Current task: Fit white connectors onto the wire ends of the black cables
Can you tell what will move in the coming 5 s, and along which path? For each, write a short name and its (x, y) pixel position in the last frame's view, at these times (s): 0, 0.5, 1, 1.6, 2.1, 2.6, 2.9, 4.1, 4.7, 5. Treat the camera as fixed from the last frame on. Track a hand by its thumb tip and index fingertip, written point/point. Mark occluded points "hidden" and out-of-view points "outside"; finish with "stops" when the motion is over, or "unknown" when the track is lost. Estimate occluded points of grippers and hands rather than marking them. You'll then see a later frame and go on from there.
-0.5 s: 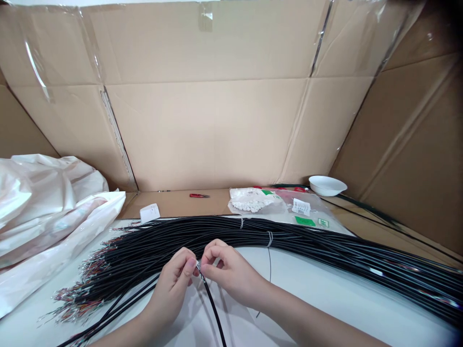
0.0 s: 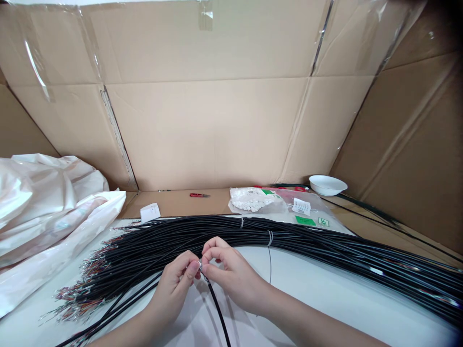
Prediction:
left hand: (199, 260)/(200, 278) (200, 262)/(200, 280) (197, 257)/(200, 273) (197, 254)/(202, 256) (196, 255)/(201, 257) (195, 254)/(201, 257) (196, 255)/(203, 258) (197, 253)/(203, 257) stops
right hand: (205, 266)/(205, 276) (204, 266)/(205, 276) (204, 261)/(205, 261) (204, 256)/(211, 246) (208, 254)/(214, 248) (212, 254)/(212, 251) (213, 251)/(207, 254) (204, 261)/(200, 259) (207, 254)/(211, 247) (208, 257)/(215, 245)

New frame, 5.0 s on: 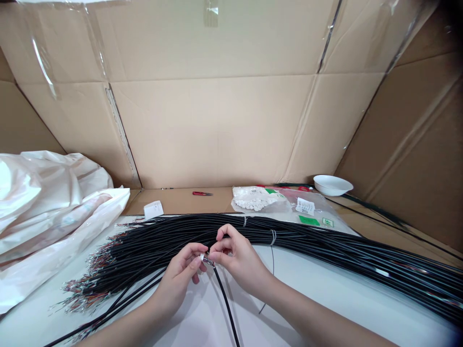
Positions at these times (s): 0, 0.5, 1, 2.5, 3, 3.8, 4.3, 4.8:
left hand: (203, 255)/(208, 252) (205, 259)/(207, 266) (202, 254)/(203, 268) (206, 261)/(208, 274) (207, 262)/(209, 278) (206, 259)/(208, 270) (207, 261)/(209, 272) (207, 265)/(207, 280)
right hand: (212, 254)/(219, 242) (213, 261)/(211, 253) (208, 263)/(206, 268) (214, 265)/(213, 272) (213, 263)/(211, 272) (212, 258)/(211, 266) (212, 260)/(210, 269) (212, 262)/(211, 271)

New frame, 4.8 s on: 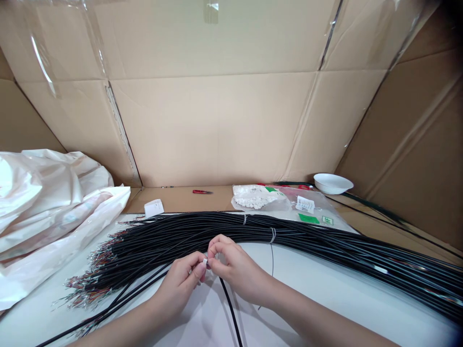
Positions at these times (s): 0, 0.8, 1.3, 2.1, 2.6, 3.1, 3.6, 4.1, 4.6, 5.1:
black cable with exposed wires: (231, 307) (230, 306) (225, 301) (224, 298) (224, 300) (224, 301) (225, 301) (222, 295) (216, 277) (224, 296)
small white connector: (205, 261) (206, 256) (201, 252) (198, 250) (198, 249) (197, 247) (199, 248) stops
left hand: (207, 262)/(207, 277) (206, 258)/(205, 273) (202, 251)/(206, 264) (200, 250)/(202, 261) (199, 249)/(202, 258) (199, 246)/(202, 258) (200, 248)/(202, 259) (200, 248)/(203, 260) (200, 249)/(203, 261) (200, 251)/(205, 261)
right hand: (213, 259)/(211, 267) (214, 253)/(211, 255) unknown

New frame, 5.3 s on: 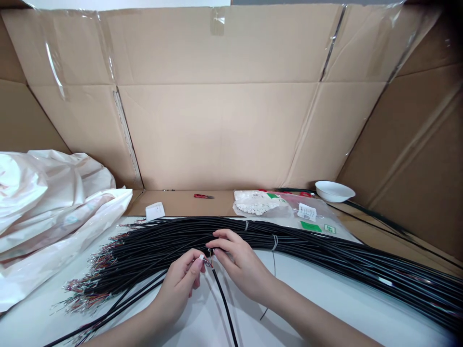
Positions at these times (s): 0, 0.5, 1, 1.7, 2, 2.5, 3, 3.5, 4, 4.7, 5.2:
black cable with exposed wires: (226, 306) (226, 307) (226, 308) (226, 308) (226, 308) (226, 309) (226, 310) (227, 311) (227, 312) (226, 315) (226, 316)
right hand: (218, 249)/(206, 248) (227, 254)/(206, 246) (223, 256)/(204, 253) (215, 256)/(208, 250) (212, 255)/(210, 257) (212, 257)/(209, 254) (213, 258)/(212, 259) (210, 256)/(212, 265) (214, 254)/(214, 262) (212, 265)/(212, 276) (213, 266)/(212, 278)

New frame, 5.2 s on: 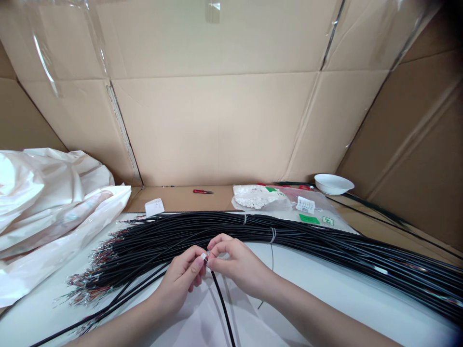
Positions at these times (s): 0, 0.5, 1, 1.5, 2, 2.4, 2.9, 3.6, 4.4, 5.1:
left hand: (205, 256)/(209, 266) (203, 254)/(209, 252) (203, 255)/(205, 265) (197, 249)/(201, 258) (202, 253)/(199, 276) (202, 254)/(198, 277) (202, 253)/(198, 277) (206, 257)/(196, 282) (205, 253)/(197, 278) (201, 250)/(201, 269)
right hand: (211, 259)/(210, 270) (209, 260)/(208, 269) (210, 259)/(208, 268) (213, 255)/(208, 261) (214, 255)/(211, 264) (212, 259)/(212, 266) (212, 258)/(211, 266) (213, 257)/(210, 262) (212, 258)/(210, 262) (218, 249)/(213, 250)

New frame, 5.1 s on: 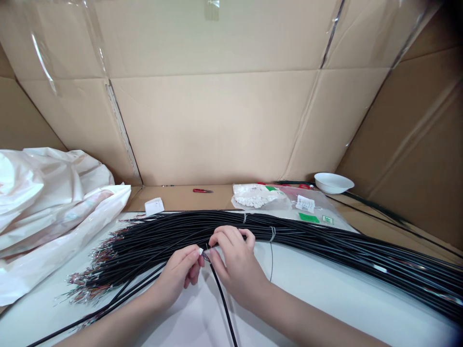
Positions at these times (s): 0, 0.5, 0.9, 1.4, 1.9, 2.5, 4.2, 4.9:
small white connector: (200, 251) (199, 250) (201, 252) (202, 254) (202, 255) (205, 260) (200, 253) (203, 257)
left hand: (201, 248)/(200, 268) (199, 249)/(200, 267) (200, 250)/(201, 269) (201, 251)/(202, 270) (201, 251)/(201, 272) (205, 258)/(200, 281) (196, 246)/(200, 262) (202, 251)/(199, 277)
right hand: (217, 248)/(212, 249) (218, 244)/(213, 241) (212, 249)/(209, 255) (211, 251)/(210, 261) (212, 258)/(209, 268) (217, 266)/(214, 276) (213, 254)/(209, 261) (212, 257)/(212, 267)

